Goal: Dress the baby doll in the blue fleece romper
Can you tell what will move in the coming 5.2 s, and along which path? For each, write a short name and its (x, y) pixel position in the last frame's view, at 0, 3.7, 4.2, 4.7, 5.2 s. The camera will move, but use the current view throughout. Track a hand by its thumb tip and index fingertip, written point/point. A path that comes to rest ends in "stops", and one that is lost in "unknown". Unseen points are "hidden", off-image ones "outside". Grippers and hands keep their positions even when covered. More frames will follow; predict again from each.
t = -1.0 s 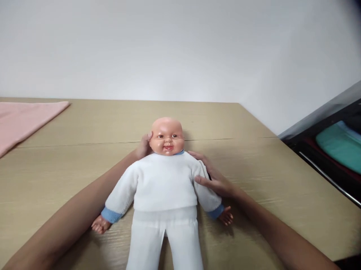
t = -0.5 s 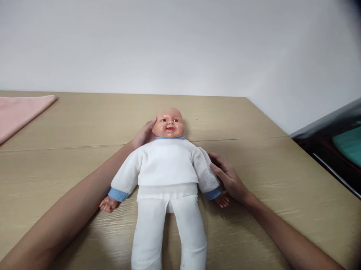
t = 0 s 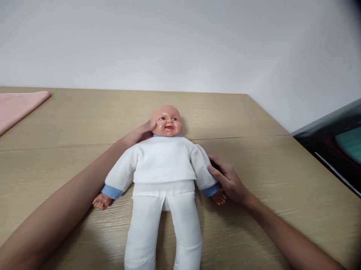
baby doll in white outfit: (165, 176) (167, 227) stops
left hand: (157, 123)/(165, 121) (172, 269)/(176, 239) outside unknown

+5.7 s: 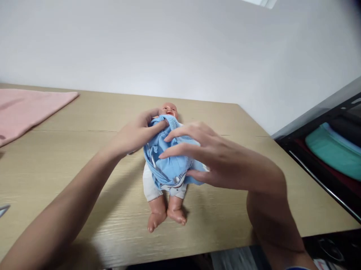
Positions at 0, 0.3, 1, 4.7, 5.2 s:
blue fleece romper: (171, 154) (167, 161) (178, 164) (174, 135) (171, 138)
left hand: (173, 121)/(172, 126) (176, 124)/(175, 125) (174, 133)/(170, 132) unknown
right hand: (186, 165)/(165, 158) (172, 159)/(170, 162) (180, 152)/(185, 129) (177, 130)/(172, 118) (178, 139)/(174, 127)

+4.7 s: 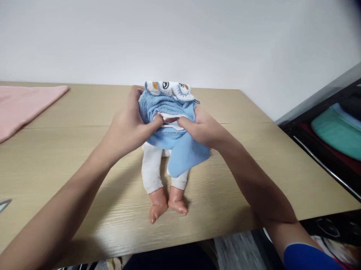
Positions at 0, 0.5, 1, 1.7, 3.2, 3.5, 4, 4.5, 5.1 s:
blue fleece romper: (171, 125) (168, 129) (172, 220) (166, 213) (167, 206) (165, 207) (179, 213) (187, 199) (182, 198)
right hand: (174, 119)/(167, 107) (175, 129)/(171, 116) (168, 214)/(168, 203) (164, 211)/(159, 184) (188, 199)/(193, 196) (182, 215)/(180, 193) (194, 199)/(184, 189) (206, 173)/(196, 176) (206, 184)/(190, 179)

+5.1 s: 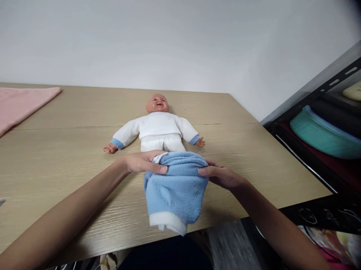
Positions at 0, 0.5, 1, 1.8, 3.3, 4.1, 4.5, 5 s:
blue fleece romper: (175, 187) (174, 184) (174, 181) (177, 183) (175, 199) (175, 184) (174, 181) (176, 178)
left hand: (169, 173)/(179, 169) (171, 192)/(179, 183) (180, 162)/(184, 165) (184, 175)/(187, 170) (180, 186)/(191, 170) (184, 182)/(185, 172) (189, 181)/(183, 173) (161, 185)/(158, 177)
right hand: (196, 174)/(182, 171) (185, 183)/(176, 169) (185, 173)/(183, 177) (188, 170)/(186, 164) (194, 202)/(191, 185) (198, 180)/(195, 170) (201, 182)/(190, 167) (202, 165)/(191, 165)

